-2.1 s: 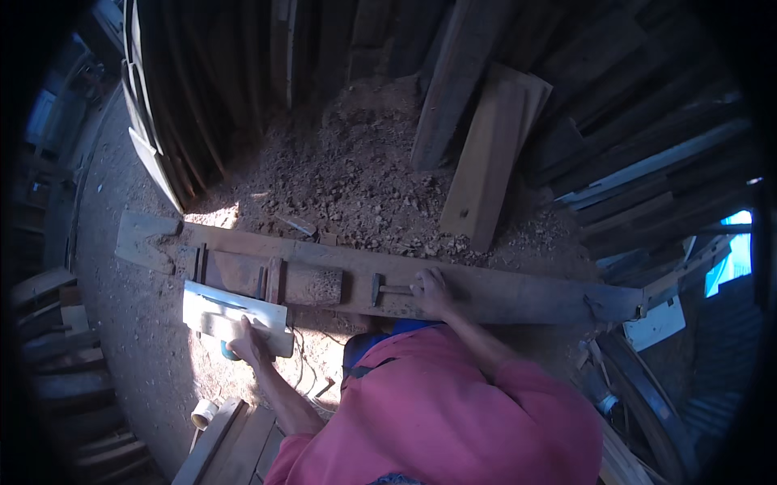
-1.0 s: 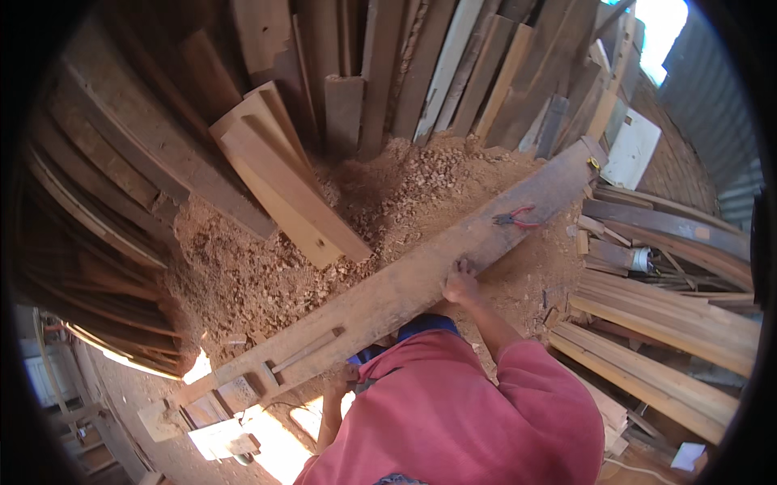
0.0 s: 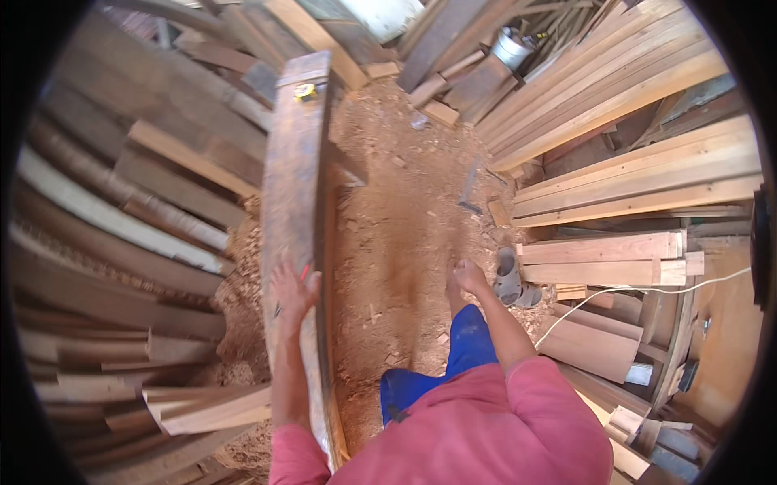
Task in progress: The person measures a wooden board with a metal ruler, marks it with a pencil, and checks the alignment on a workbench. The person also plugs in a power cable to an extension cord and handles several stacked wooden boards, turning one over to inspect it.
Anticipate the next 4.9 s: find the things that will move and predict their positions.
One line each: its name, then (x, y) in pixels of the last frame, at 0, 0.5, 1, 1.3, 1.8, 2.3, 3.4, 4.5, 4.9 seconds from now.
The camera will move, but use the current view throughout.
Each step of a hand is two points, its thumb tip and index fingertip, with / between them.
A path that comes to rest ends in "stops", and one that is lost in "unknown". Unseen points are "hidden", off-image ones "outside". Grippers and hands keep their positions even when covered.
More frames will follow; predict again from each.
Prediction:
metal try square ruler: (469, 194) (469, 194) (439, 229) (416, 255) (473, 150) (291, 411) outside outside outside
left hand: (313, 277)/(285, 251) (313, 228)/(281, 201) (316, 225)/(293, 190) (328, 228)/(297, 200) (433, 365)/(419, 360) (393, 461)/(393, 456) outside outside outside
right hand: (454, 274)/(458, 271) (466, 214)/(479, 214) (441, 224)/(449, 226) (437, 271)/(445, 268) (483, 170)/(478, 174) (308, 410)/(302, 403) outside outside outside

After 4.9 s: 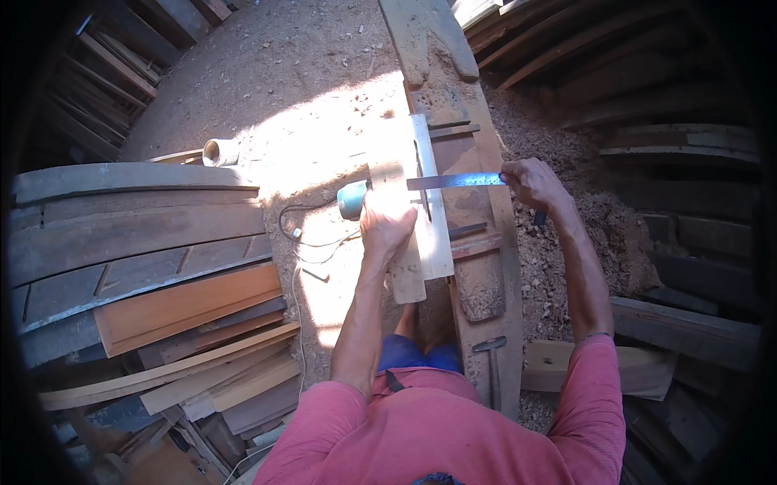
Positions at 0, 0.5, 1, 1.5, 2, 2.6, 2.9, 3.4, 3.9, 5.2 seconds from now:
metal try square ruler: (469, 179) (469, 180) (467, 179) (465, 180) (466, 180) (466, 180) (466, 180) (466, 180) (467, 179) (509, 233)
left hand: (413, 208)/(384, 194) (411, 209)/(382, 192) (411, 210)/(383, 195) (413, 211)/(385, 194) (412, 210)/(386, 195) (411, 210)/(387, 195) (412, 210)/(386, 194) (411, 211)/(385, 195) (412, 210)/(387, 193) (390, 206)/(382, 194)
right hand: (506, 177)/(511, 178) (505, 178)/(509, 178) (505, 177)/(509, 178) (506, 177)/(509, 177) (505, 178)/(510, 179) (505, 179)/(509, 181) (506, 178)/(509, 178) (505, 178)/(508, 179) (509, 176)/(511, 176) (532, 243)/(532, 246)

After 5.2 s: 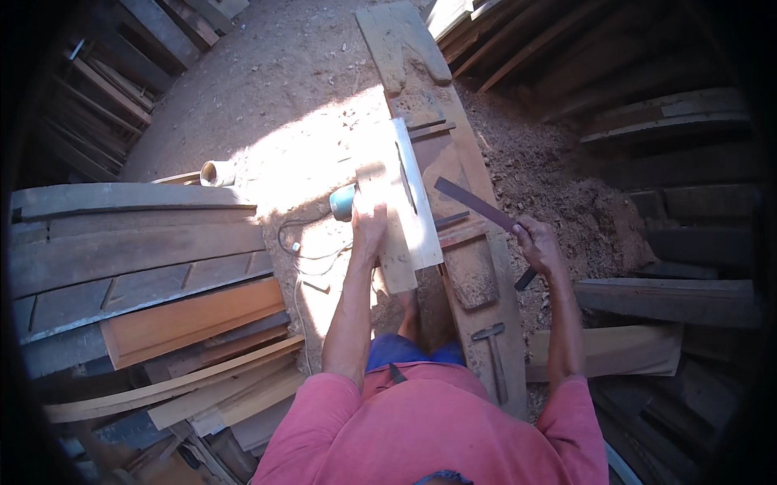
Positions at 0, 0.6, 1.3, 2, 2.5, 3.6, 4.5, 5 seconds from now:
metal try square ruler: (488, 212) (450, 175) (443, 171) (510, 290) (520, 303) stops
hammer with wooden handle: (495, 358) (495, 358) (495, 358) (494, 362) (493, 365) (449, 229) (370, 299) (363, 287)
left hand: (381, 205)/(373, 196) (384, 205)/(377, 192) (385, 204)/(374, 190) (369, 236)/(376, 231) (367, 234)/(373, 229) (371, 239)/(375, 236) (357, 235)/(371, 233) (355, 228)/(370, 234)
right hand: (518, 228)/(519, 231) (490, 172)/(492, 172) (487, 168)/(492, 169) (504, 313)/(514, 304) (487, 369)/(503, 358) (432, 236)/(433, 230) (375, 322)/(382, 315) (368, 308)/(372, 298)

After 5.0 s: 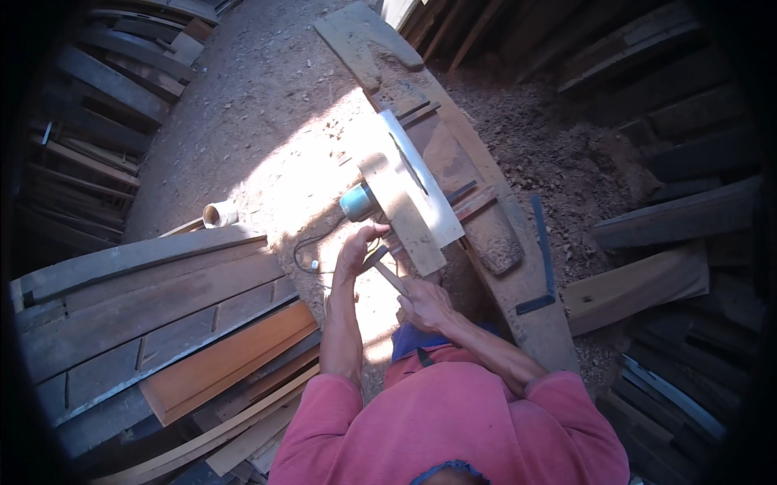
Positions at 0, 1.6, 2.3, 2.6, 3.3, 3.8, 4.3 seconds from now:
metal try square ruler: (545, 252) (545, 252) (551, 242) (532, 184) (444, 148) stops
hammer with wooden handle: (393, 279) (541, 336) stops
left hand: (370, 226)/(386, 228) (382, 229)/(386, 229) (386, 232)/(388, 231) stops
right hand: (402, 299)/(404, 289) (538, 342)/(545, 336) (545, 257)/(546, 255) (550, 199)/(549, 209) (481, 135)/(479, 136) (477, 135)/(474, 139) (474, 136)/(477, 139)

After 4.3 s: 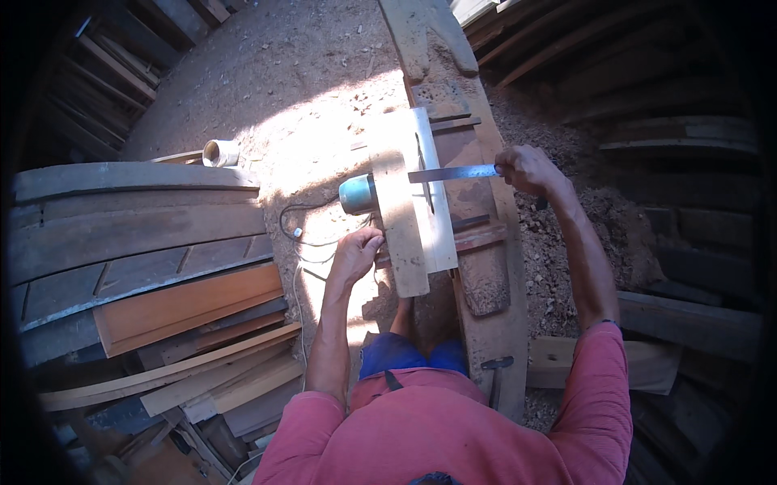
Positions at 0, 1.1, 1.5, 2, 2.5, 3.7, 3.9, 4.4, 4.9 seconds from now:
metal try square ruler: (465, 172) (514, 298) stops
left hand: (380, 240)/(380, 238) (376, 234)/(379, 236) (378, 238)/(379, 239) (379, 241)/(381, 241) (378, 242)/(379, 242) (366, 238)/(365, 232) (346, 269)/(349, 264) (364, 372)/(359, 364) (348, 380)/(336, 360)
right hand: (502, 167)/(504, 170) (421, 303)/(411, 309) (404, 234)/(389, 232) (393, 235)/(388, 227) (394, 239)/(390, 236) (392, 239)/(383, 240) (403, 248)/(394, 250) (413, 358)/(420, 347) (397, 368)/(408, 359)

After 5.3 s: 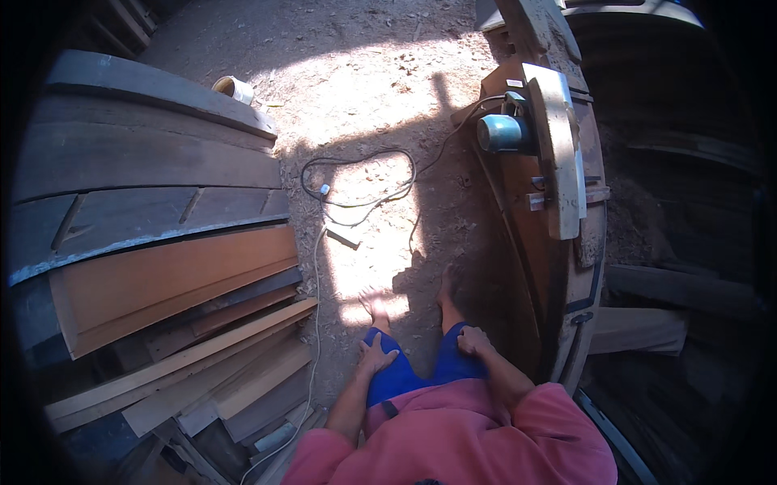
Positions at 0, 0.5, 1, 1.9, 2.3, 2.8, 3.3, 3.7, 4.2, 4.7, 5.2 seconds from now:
white power strip: (344, 235) (344, 235) (344, 235) (366, 286) (342, 316) (334, 301) (339, 297) (333, 299) (330, 304) (321, 269) (362, 261)
black power cable with white plug: (324, 190) (324, 190) (324, 190) (334, 255) (338, 272) (339, 255) (337, 300) (333, 298) (333, 305) (330, 270) (373, 256)
left hand: (398, 353)/(375, 333) (392, 321)/(383, 312) (395, 302)/(387, 296) (384, 290)/(364, 281) (340, 318)/(344, 295) (328, 306)/(335, 286) (301, 299)/(330, 282) (308, 296)/(334, 285) (309, 297)/(332, 288) (307, 274)/(308, 275) (346, 305)/(345, 307)
right hand: (460, 339)/(461, 336) (417, 254)/(418, 247) (376, 240)/(377, 228) (359, 289)/(365, 278) (385, 316)/(380, 314) (369, 274)/(359, 255) (348, 304)/(344, 289) (339, 304)/(345, 293) (335, 311)/(347, 305) (338, 302)/(339, 284) (563, 325)/(565, 321)

